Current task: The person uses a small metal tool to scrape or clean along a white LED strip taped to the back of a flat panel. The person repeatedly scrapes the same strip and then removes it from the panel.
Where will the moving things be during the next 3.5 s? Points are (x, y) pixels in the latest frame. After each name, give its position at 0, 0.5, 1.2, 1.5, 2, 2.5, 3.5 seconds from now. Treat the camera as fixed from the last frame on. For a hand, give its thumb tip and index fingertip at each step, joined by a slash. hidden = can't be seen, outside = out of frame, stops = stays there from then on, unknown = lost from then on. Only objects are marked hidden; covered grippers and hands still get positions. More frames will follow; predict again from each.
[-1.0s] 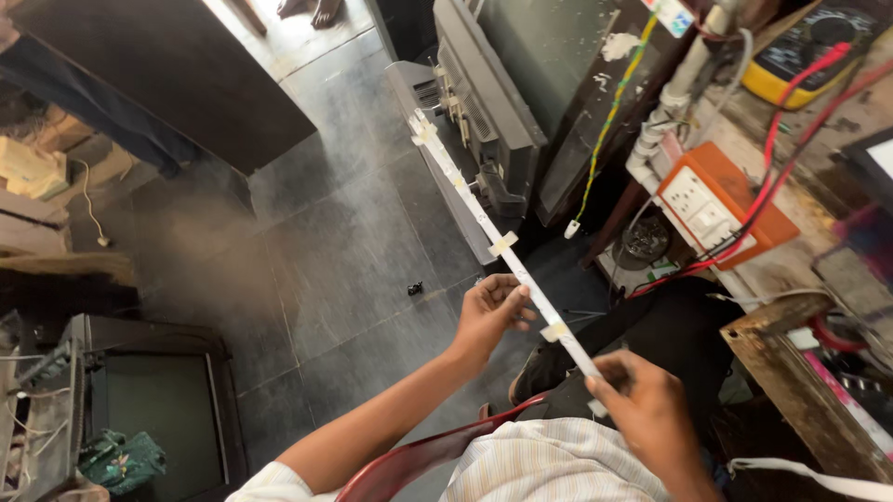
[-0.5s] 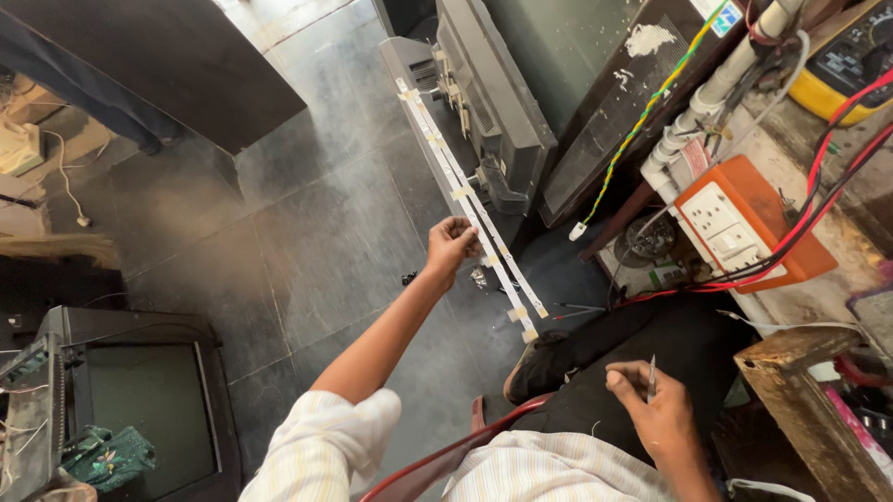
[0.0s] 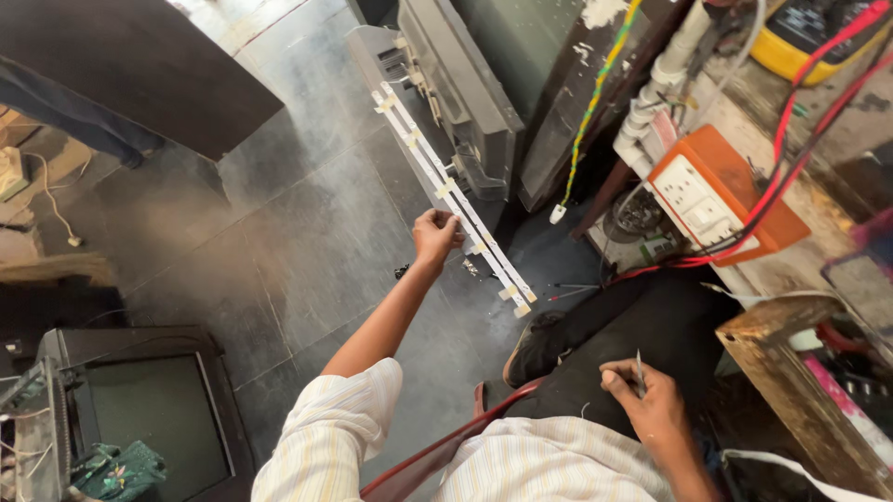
white LED strip with tape tabs: (451, 205) (496, 161) (496, 161) hidden hidden hidden hidden
small thin metal tool: (640, 374) (745, 386) outside outside hidden hidden hidden
left hand: (456, 217)/(453, 218) (573, 283)/(581, 286) outside unknown
right hand: (608, 376)/(605, 371) (719, 380)/(717, 345) outside unknown

